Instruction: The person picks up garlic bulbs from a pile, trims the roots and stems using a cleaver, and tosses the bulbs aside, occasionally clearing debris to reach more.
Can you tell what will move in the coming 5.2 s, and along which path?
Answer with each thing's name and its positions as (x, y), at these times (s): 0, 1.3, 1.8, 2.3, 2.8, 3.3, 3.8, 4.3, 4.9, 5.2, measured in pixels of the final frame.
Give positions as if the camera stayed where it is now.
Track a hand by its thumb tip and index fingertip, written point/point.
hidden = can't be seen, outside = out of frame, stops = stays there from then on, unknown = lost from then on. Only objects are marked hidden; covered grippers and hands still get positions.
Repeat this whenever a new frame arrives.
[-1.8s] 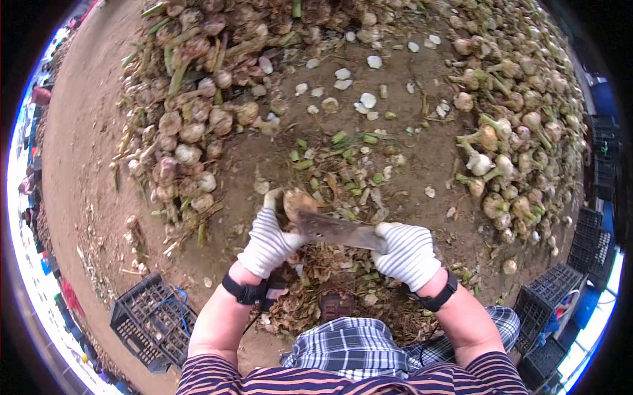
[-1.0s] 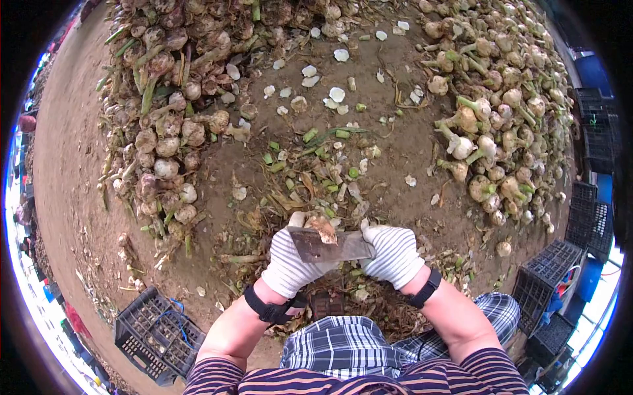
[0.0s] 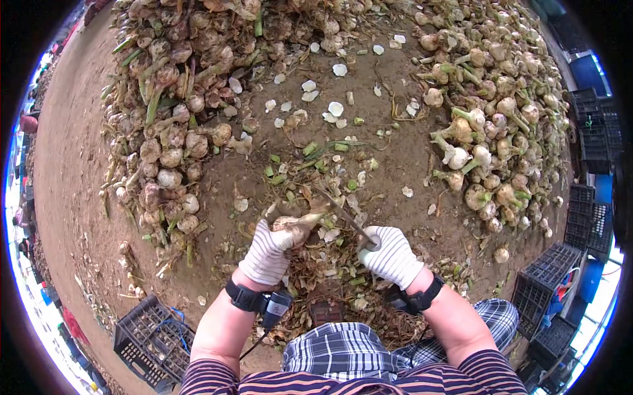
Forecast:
steel cleaver: (344, 214) (370, 207) (345, 223) (300, 252) (376, 204) (343, 225) (359, 223) (366, 216) (357, 222) (376, 221)
brown-skinned garlic bulb: hidden (258, 202) (279, 210) (306, 226) (275, 202) (302, 226) (329, 159) hidden hidden hidden
pinkish garlic bulb: hidden (258, 155) (258, 155) (258, 155) (258, 155) (258, 155) (258, 155) (274, 167) (324, 249) (305, 211)
left hand: (300, 225)/(303, 210) (267, 219)/(253, 186) (283, 234)/(268, 193) (315, 231)/(321, 216) (295, 223)/(280, 187) (315, 235)/(314, 226) (338, 169)/(330, 146) (259, 153)/(271, 155) (342, 244)/(335, 224) (329, 234)/(308, 195)
right hand: (363, 252)/(364, 249) (375, 247)/(375, 244) (371, 252)/(371, 248) (346, 258)/(350, 249) (382, 242)/(383, 239) (377, 253)/(374, 244) (381, 256)/(383, 254) (379, 239)/(383, 237) (381, 247)/(383, 241) (386, 245)/(387, 240)

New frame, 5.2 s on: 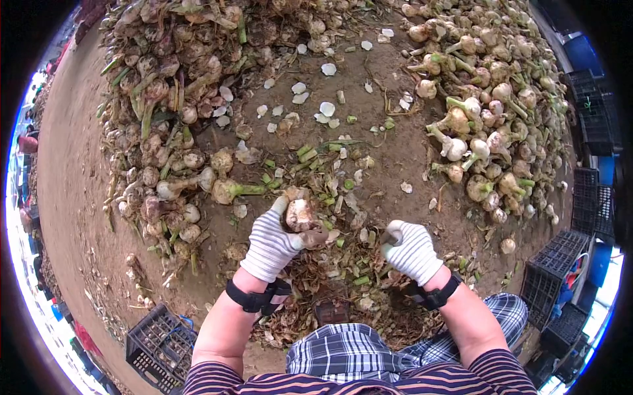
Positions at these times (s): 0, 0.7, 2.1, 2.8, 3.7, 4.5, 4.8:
steel cleaver: (374, 219) hidden (374, 225) (349, 237) (333, 232) (397, 214) (366, 206)
tan garlic bulb: (222, 160) (222, 160) (302, 251) (283, 237) hidden hidden hidden
garlic bulb with thick green stem: (225, 191) (225, 191) (225, 191) (225, 191) (294, 208) (296, 283) (276, 215)
left hand: (324, 236)/(301, 198) (318, 202)/(299, 155) (286, 232)/(309, 216) (289, 237)/(283, 198) (287, 191)/(298, 195) (311, 305)/(306, 258) (269, 213)/(280, 194)
right hand: (385, 244)/(386, 239) (389, 261)/(390, 258) (399, 243)/(399, 241) (370, 267)/(374, 266) (371, 248)/(373, 239) (417, 237)/(416, 228) (368, 250)/(365, 250)

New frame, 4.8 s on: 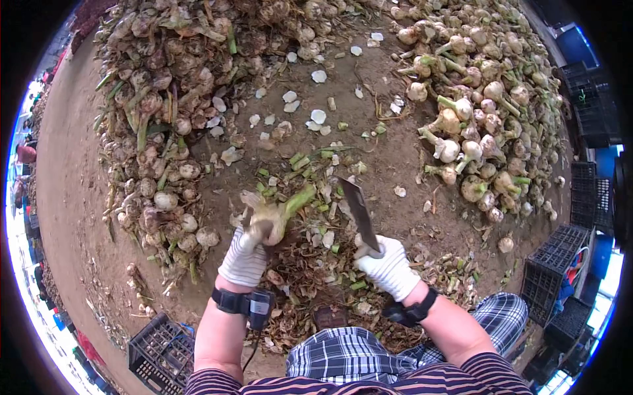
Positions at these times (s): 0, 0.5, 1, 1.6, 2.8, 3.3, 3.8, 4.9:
steel cleaver: (358, 212) (356, 241) (446, 197) (397, 170) (470, 37) (455, 39) (345, 89) (354, 83)
garlic bulb with thick green stem: (269, 223) (273, 135) (448, 52) stops
left hand: (261, 222)/(272, 203) (260, 119)/(290, 94) (328, 204)/(328, 172) (224, 269)/(202, 270) (151, 217)/(131, 198) (167, 223)/(140, 209) (185, 229)/(158, 215) (286, 159)/(307, 154)
right hand: (361, 256)/(358, 256) (370, 279)/(371, 277) (431, 237)/(434, 236) (393, 219)/(395, 215) (498, 69)/(499, 68) (489, 75)/(496, 81) (362, 119)/(359, 118) (363, 113)/(366, 111)

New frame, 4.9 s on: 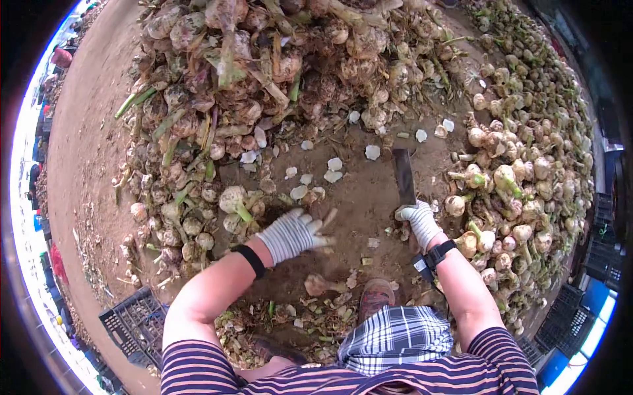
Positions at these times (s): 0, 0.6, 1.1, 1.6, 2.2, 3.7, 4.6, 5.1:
steel cleaver: (404, 177) (352, 187) (304, 258) (381, 221) (338, 238) (299, 268) (356, 220) (334, 244)
garlic bulb with thin dry stem: (315, 285) (271, 221) (306, 233) (293, 242) (317, 257) hidden hidden hidden
large white garlic bulb with green stem: (232, 199) (232, 199) (232, 199) (232, 199) (232, 199) (297, 239) (282, 236) (316, 290)
left hand: (309, 234)/(330, 236) (282, 228)/(271, 205) (304, 237)/(325, 221) (315, 258)/(290, 217) (329, 262)/(329, 242) (260, 226)/(295, 222) (299, 273)/(275, 216) (311, 277)/(326, 253)
right hand: (397, 214)/(401, 212) (361, 229)/(362, 228) (349, 259)/(352, 250) (390, 240)/(391, 238) (373, 262)/(373, 255) (345, 270)/(350, 261) (371, 257)/(369, 257) (369, 262)/(370, 256)

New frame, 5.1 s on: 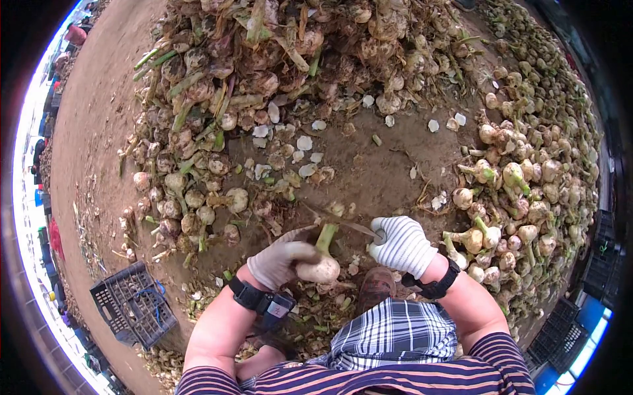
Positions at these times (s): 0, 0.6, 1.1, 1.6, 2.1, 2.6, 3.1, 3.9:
steel cleaver: (341, 221) (330, 224) (321, 226) (312, 249) (361, 215) (342, 223) (334, 229) (320, 239)
large white garlic bulb with green stem: (318, 267) (540, 260) hidden hidden hidden hidden hidden hidden
cream garlic bulb: (235, 199) (235, 199) (271, 204) (308, 225) (282, 205) (313, 249) (501, 241) hidden
small reddish garlic bulb: hidden hidden (259, 209) (259, 209) (259, 209) (259, 209) (259, 209) (300, 215)
left hand: (316, 250)/(332, 228) (372, 227)/(371, 166) (268, 199)/(273, 188) (287, 227)/(306, 216) (310, 229)/(276, 181) (309, 247)/(323, 218) (394, 245)/(393, 182) (315, 227)/(306, 195)
right hand: (376, 243)/(377, 237) (379, 238)/(381, 229) (364, 236)/(369, 230) (358, 248)/(362, 239) (378, 243)/(374, 240) (372, 244)/(376, 237) (391, 256)/(390, 243) (365, 242)/(370, 235)

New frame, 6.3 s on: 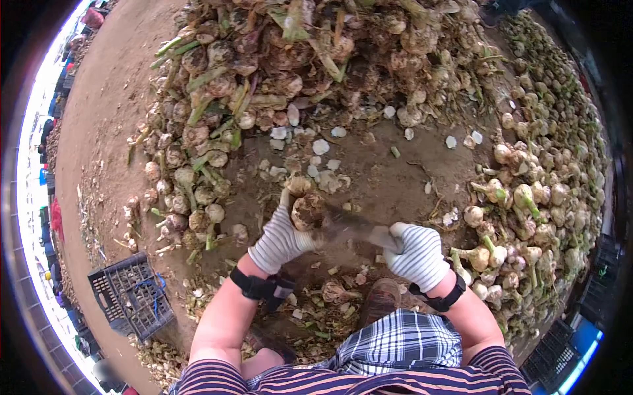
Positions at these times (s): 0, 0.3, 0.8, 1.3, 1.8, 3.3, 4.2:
steel cleaver: (358, 227) (323, 254) (391, 217) (363, 214) hidden (388, 224) (388, 213)
garlic bulb with muddy roots: (310, 211) (336, 228) (327, 225) (318, 233) (537, 242) hidden hidden
pink-brown garlic bulb: hidden hidden hidden hidden hidden (336, 263) (543, 211)
left hand: (315, 210)/(315, 190) (324, 218)/(353, 213) (345, 244)/(321, 196) (311, 222)/(319, 221) (407, 240)/(415, 187) (358, 274)/(342, 219) (354, 250)/(341, 186)
right hand: (388, 245)/(392, 242) (373, 264)/(379, 255) (414, 239)/(417, 238) (375, 255)/(373, 254) (402, 245)/(401, 238) (414, 240)/(418, 238) (382, 251)/(384, 243)

